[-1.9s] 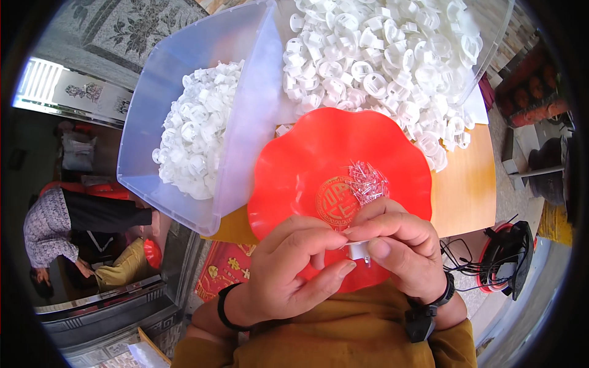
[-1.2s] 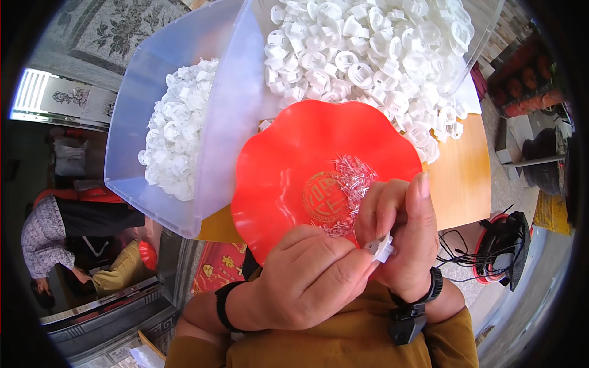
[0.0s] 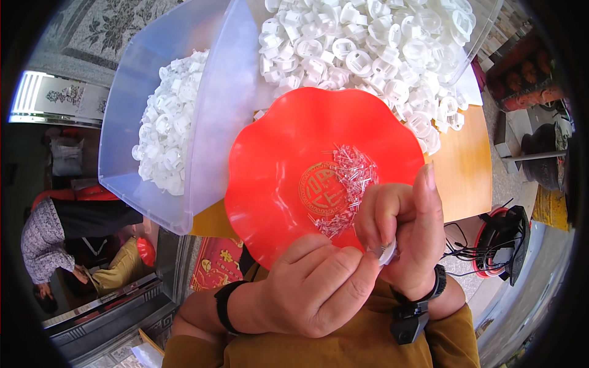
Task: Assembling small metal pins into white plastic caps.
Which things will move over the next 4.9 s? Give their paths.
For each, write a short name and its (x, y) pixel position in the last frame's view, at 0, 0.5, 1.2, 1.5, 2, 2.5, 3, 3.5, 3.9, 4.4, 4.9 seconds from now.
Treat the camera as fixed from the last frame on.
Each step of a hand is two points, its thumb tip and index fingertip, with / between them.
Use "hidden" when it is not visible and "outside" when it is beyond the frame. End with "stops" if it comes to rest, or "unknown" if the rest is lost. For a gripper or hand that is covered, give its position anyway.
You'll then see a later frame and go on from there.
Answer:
white plastic cap: (387, 252) (375, 249) hidden hidden hidden hidden hidden hidden hidden hidden hidden
white plastic cap: (430, 142) (430, 142) (430, 142) (430, 142) (430, 142) (436, 145) (446, 205) (364, 234) (346, 234) (356, 231) (360, 227)
small metal pin with clear tip: hidden hidden hidden hidden hidden hidden (340, 242) (330, 261) (342, 256) (355, 262) (350, 269)
left hand: (361, 262)/(371, 257) (348, 262)/(357, 259) (264, 253)/(267, 229) (309, 239)/(312, 228) (310, 237)/(313, 233) (311, 235)/(315, 232) (320, 250)/(329, 239) (310, 265)/(322, 255) (324, 263)/(331, 252) (336, 268)/(344, 258) (329, 272)/(337, 264)
right hand: (434, 162)/(393, 239) (449, 167)/(376, 227) (498, 166)/(474, 184) (476, 163)/(462, 169) (434, 157)/(440, 142) (443, 148)/(444, 144) (458, 205)/(446, 174) (379, 241)/(369, 222) (362, 249)/(351, 222) (374, 246)/(361, 203) (374, 244)/(360, 185)

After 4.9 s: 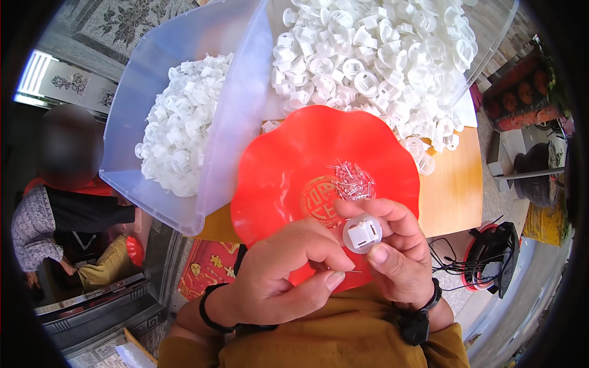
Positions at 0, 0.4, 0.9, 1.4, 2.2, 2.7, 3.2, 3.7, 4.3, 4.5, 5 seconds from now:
white plastic cap: (363, 234) (365, 234) (371, 235) (371, 237) (371, 242) (370, 243) (369, 244) (368, 244) stops
small metal pin with clear tip: (352, 271) (347, 255) (350, 250) (351, 245) (354, 248) (355, 240) (357, 242) (353, 251) stops
left hand: (333, 274)/(342, 267) (326, 261)/(335, 248) (330, 257)/(339, 244) (330, 254)/(341, 245) (334, 261)/(345, 242) (329, 254)/(347, 238) (332, 257)/(349, 245) (332, 259)/(340, 242) (337, 256)/(338, 242) stops
right hand: (374, 250)/(364, 196) (385, 249)/(371, 198) (385, 249)/(378, 211) (389, 254)/(379, 216) (393, 248)/(373, 211) unknown

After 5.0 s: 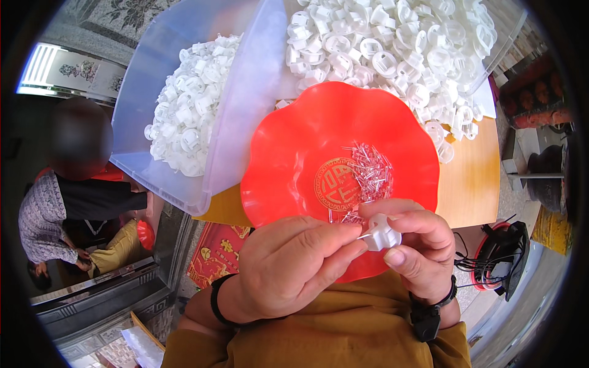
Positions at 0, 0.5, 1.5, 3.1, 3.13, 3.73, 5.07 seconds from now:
small metal pin with clear tip: (364, 236) (365, 239) (361, 238) (388, 246) (389, 246) (390, 248) hidden
left hand: (351, 243)/(352, 225) (349, 249)/(353, 233) (347, 243)/(350, 233) (365, 258)/(373, 239) (364, 257)/(370, 237) (365, 249)/(370, 244) (383, 260)/(370, 255)
right hand: (389, 260)/(390, 221) (380, 267)/(384, 234) (383, 267)/(382, 221) (403, 180)/(374, 225) (403, 179)/(376, 226) (414, 171)/(385, 224) (431, 165)/(403, 228)

